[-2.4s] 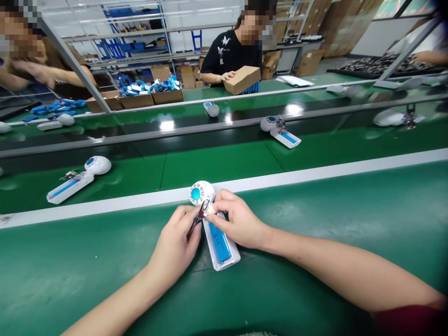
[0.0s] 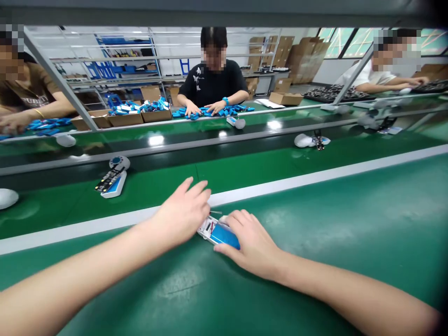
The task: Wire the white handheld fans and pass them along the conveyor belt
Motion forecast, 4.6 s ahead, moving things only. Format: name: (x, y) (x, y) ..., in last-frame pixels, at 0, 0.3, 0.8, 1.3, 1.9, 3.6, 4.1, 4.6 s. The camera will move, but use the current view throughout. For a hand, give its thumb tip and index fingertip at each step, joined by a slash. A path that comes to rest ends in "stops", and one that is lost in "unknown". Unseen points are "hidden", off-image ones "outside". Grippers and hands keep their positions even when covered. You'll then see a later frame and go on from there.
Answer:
white handheld fan with blue battery: (212, 229) (205, 239) (188, 229) (186, 230) (186, 232) (188, 209) (166, 191) (143, 172)
white handheld fan with blue battery: (311, 141) (311, 141) (311, 141) (311, 141) (311, 141) (311, 141) (245, 147) (239, 211)
left hand: (201, 213)/(203, 213) (184, 234)/(192, 212) (186, 224)/(199, 213) (180, 228)/(179, 228) (175, 231)/(185, 213) (160, 212)/(177, 200) unknown
right hand: (218, 249)/(221, 229) (204, 238)/(201, 222) (203, 231)/(203, 219) (187, 232)/(186, 231) (187, 223)/(191, 231) (197, 205)/(195, 198) (245, 159)/(248, 151) (221, 237)/(222, 215)

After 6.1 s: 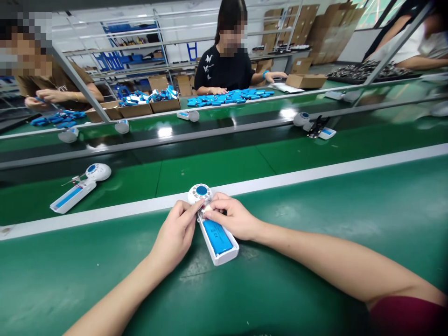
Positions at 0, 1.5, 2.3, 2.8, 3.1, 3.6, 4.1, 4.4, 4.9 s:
white handheld fan with blue battery: (213, 225) (219, 231) (207, 213) (136, 153) stops
white handheld fan with blue battery: (314, 126) (314, 126) (314, 126) (266, 128) (227, 161) (199, 206) (204, 212) (205, 214) (211, 224)
left hand: (194, 216)/(206, 201) (197, 228)/(210, 209) (181, 209)/(195, 194) unknown
right hand: (205, 213)/(208, 221) (212, 216)/(217, 227) (213, 210)/(213, 210) (260, 141)/(268, 135) (234, 180)/(234, 167) (209, 228)/(206, 200) (212, 233)/(209, 208) (213, 225)/(206, 208) (207, 217)/(205, 224)

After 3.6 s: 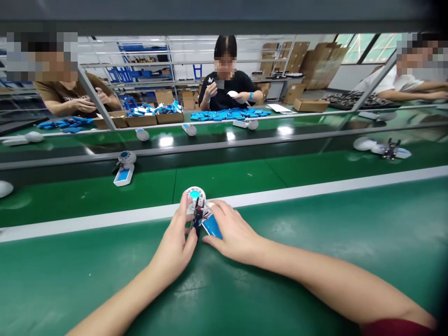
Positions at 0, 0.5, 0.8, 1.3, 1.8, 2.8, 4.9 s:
white handheld fan with blue battery: (204, 216) (207, 220) (207, 223) (212, 233) (214, 235) (222, 238) (158, 180)
white handheld fan with blue battery: (382, 148) (382, 148) (382, 148) (382, 148) (382, 148) (382, 148) (268, 165)
left hand: (192, 227)/(187, 196) (193, 229)/(199, 223) (196, 229)/(204, 226) (197, 226)/(200, 206) (197, 232)/(207, 216) (200, 237)/(210, 216) (211, 223)/(205, 196)
right hand: (207, 239)/(206, 212) (210, 245)/(208, 219) (211, 237)/(205, 219) (206, 229)/(203, 236) (208, 225)/(208, 235) (211, 229)/(216, 242) (264, 180)/(268, 176)

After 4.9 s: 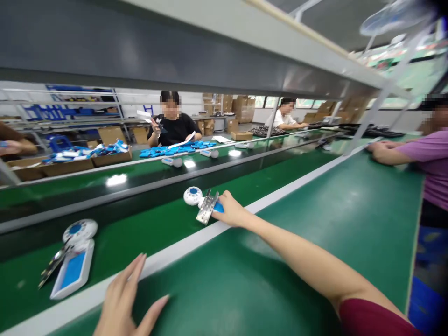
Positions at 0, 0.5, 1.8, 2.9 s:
white handheld fan with blue battery: (206, 203) outside outside (116, 327)
left hand: (156, 293)/(144, 257) (133, 306)/(153, 270) (132, 296)/(135, 261) (135, 315)/(150, 279)
right hand: (212, 212)/(217, 207) (168, 304)/(170, 281) (149, 291)/(150, 304) (152, 289)/(149, 307)

